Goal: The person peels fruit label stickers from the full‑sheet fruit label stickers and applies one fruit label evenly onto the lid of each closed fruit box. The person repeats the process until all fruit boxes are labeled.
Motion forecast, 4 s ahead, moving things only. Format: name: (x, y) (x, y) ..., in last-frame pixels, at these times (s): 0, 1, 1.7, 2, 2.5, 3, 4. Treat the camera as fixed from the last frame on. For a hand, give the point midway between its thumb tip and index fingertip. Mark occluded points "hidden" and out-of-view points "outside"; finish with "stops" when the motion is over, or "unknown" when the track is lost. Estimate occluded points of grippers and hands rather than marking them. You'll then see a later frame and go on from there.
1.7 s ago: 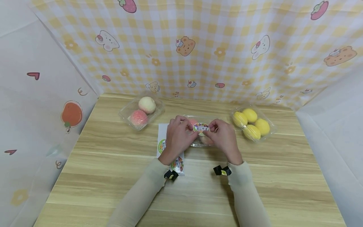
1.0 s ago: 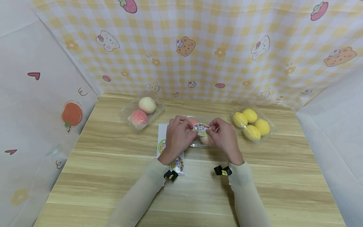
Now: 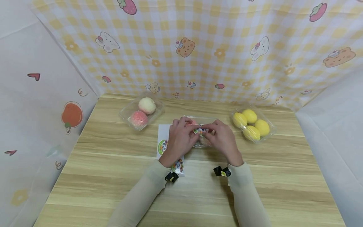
left hand: (197, 130) (192, 127) (197, 130) (193, 128) (189, 128) (181, 136) (181, 138)
right hand: (200, 132) (208, 130) (202, 132) (206, 131) (215, 133) (220, 140) (220, 143)

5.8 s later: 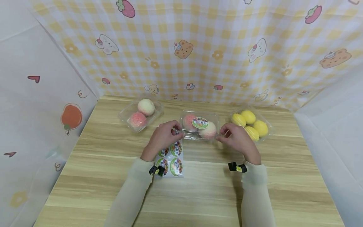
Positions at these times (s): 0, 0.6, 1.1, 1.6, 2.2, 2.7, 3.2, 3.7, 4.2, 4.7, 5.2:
clear plastic box of two peaches: (200, 126) (200, 125) (200, 124) (199, 122) (199, 120) (199, 118) (198, 116) (198, 113) (198, 112) (197, 110) (196, 109)
oval fruit label sticker: (200, 123) (200, 122) (200, 120) (200, 119) (199, 116) (199, 114) (199, 112) (199, 110) (198, 107) stops
left hand: (181, 133) (180, 132) (180, 131) (180, 129) (179, 128) (180, 128) (180, 126) (181, 125) stops
right hand: (218, 137) (217, 135) (217, 136) (217, 134) (217, 133) (216, 131) (215, 129) (214, 128) (213, 127) stops

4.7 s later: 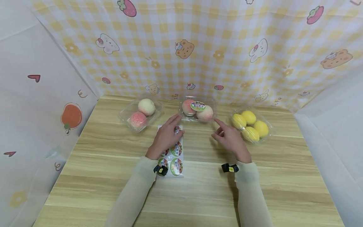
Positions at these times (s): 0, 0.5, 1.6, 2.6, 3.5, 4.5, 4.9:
sheet of fruit label stickers: (170, 151) (170, 151) (170, 151) (170, 151) (170, 151) (167, 155) (156, 164)
left hand: (180, 123) (181, 123) (180, 122) (179, 122) (175, 129) (174, 143) (163, 152)
right hand: (212, 127) (211, 127) (211, 127) (211, 127) (210, 126) (207, 126) (195, 127)

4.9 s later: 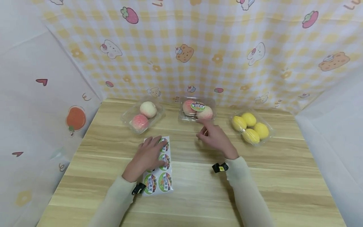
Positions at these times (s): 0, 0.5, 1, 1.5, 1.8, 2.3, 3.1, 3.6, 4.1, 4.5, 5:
clear plastic box of two peaches: (143, 117) (143, 117) (143, 117) (143, 117) (143, 117) (143, 119) (149, 124) (153, 126) (158, 130) (163, 134) (167, 138)
left hand: (164, 153) (145, 139) (124, 127) (125, 127) (127, 127) (124, 128) (126, 131) (129, 132) (135, 135) (139, 139) (143, 142)
right hand: (195, 128) (173, 123) (163, 108) (162, 108) (161, 110) (163, 114) (167, 126) (171, 129) (178, 134) (182, 139) (186, 143)

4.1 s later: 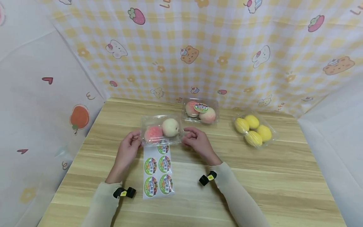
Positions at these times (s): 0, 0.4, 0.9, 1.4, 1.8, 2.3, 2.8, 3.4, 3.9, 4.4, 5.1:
clear plastic box of two peaches: (162, 131) (167, 134) (170, 139) (179, 136) (186, 135) (195, 136) (201, 138) stops
left hand: (138, 135) (143, 139) (146, 142) (156, 137) (163, 136) (173, 138) (178, 141) (176, 141) (158, 138) (156, 145) (154, 148)
right hand: (181, 135) (185, 140) (189, 144) (198, 142) (205, 142) (214, 144) (220, 147) (221, 148) (221, 148) (221, 148) (222, 144)

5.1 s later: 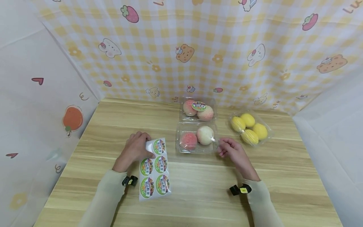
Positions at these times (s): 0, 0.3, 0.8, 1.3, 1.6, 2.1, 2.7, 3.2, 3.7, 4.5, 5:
sheet of fruit label stickers: (154, 168) (154, 168) (155, 166) (163, 162) (166, 164) (177, 161) (184, 157) (189, 155) (192, 153) stops
left hand: (150, 148) (150, 150) (152, 148) (160, 146) (166, 148) (178, 145) (188, 143) (193, 143) (197, 142) stops
right hand: (219, 143) (217, 145) (217, 145) (217, 145) (217, 145) (218, 144) (219, 144) (218, 133) (203, 133) (200, 134) (201, 135)

